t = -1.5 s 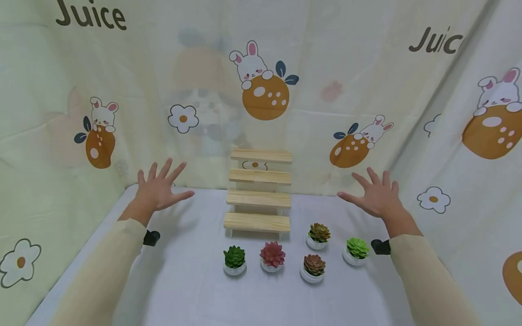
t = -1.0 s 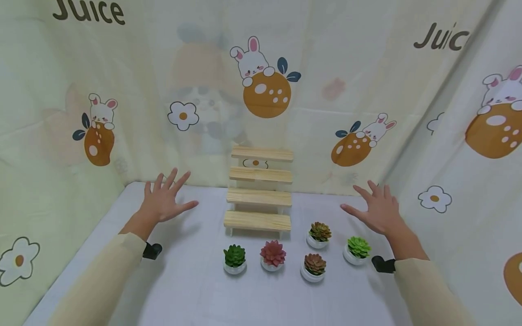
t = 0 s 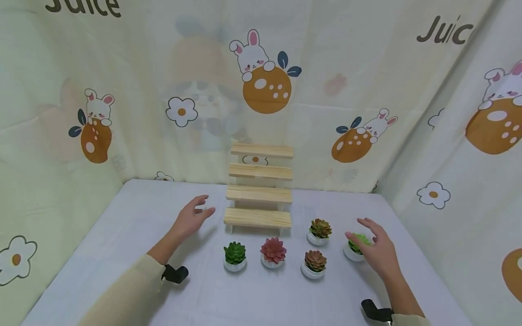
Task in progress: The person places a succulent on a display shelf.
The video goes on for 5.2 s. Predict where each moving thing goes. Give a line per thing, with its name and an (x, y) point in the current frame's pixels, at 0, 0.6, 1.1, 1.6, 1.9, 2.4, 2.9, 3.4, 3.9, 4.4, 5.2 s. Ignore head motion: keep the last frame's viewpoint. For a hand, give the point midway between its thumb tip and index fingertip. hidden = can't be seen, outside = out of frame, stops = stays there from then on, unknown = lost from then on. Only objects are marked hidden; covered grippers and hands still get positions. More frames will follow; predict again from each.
light green succulent in white pot: (357, 246) (357, 246) (358, 247) (357, 246) (358, 246) (357, 237) (346, 226) (328, 216) (311, 205) (297, 192) (276, 174)
left hand: (221, 201) (234, 209) (239, 209) stops
right hand: (357, 223) (361, 235) (359, 241) (359, 242) (360, 241) (358, 231) (347, 220) (330, 212) (313, 202) (300, 190) (282, 173)

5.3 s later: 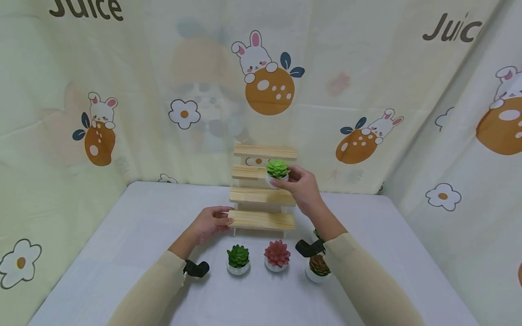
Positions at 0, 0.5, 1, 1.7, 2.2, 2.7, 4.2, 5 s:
light green succulent in white pot: (277, 173) (266, 161) (258, 150) (254, 139) stops
right hand: (282, 173) (272, 161) (264, 151) (260, 142) (260, 143) (259, 143) (305, 177) (328, 224)

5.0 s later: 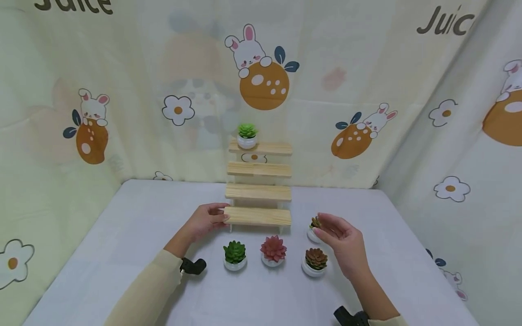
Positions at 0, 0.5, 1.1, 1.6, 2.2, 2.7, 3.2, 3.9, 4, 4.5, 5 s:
reddish-brown succulent in white pot: (315, 262) (315, 262) (315, 263) (316, 263) (316, 263) (316, 263) (313, 261) (304, 250) (303, 248) (300, 240) (298, 231)
right hand: (324, 219) (326, 243) (323, 255) (319, 255) (319, 257) (319, 257) (316, 254) (309, 243) (308, 242) (305, 235) (303, 227)

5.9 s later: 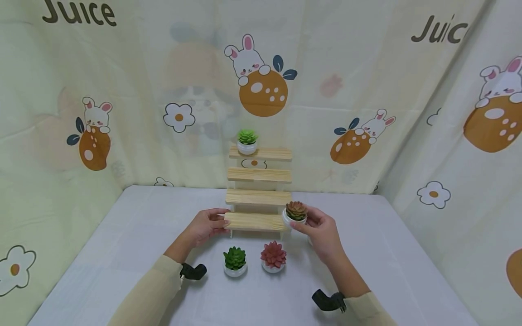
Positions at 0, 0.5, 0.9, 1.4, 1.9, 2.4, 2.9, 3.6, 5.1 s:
reddish-brown succulent in white pot: (295, 215) (291, 200) (289, 187) (283, 173) (279, 158) (278, 146) stops
right hand: (301, 211) (298, 197) (296, 184) (292, 170) (287, 157) (285, 145) (282, 143) (283, 145) (309, 182)

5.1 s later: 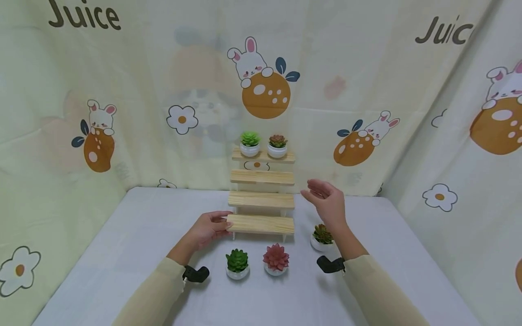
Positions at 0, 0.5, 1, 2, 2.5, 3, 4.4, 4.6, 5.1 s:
right hand: (312, 184) (318, 201) (324, 216) (328, 234) stops

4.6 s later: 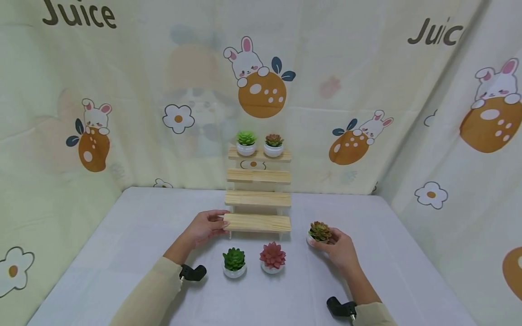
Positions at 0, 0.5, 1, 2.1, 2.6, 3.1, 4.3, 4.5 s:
orange-green succulent in white pot: (319, 235) (319, 235) (316, 235) (311, 225) (306, 221) (300, 215) (271, 195) (266, 190)
right hand: (323, 232) (322, 232) (319, 232) (313, 222) (309, 218) (303, 212) (276, 194) (271, 189)

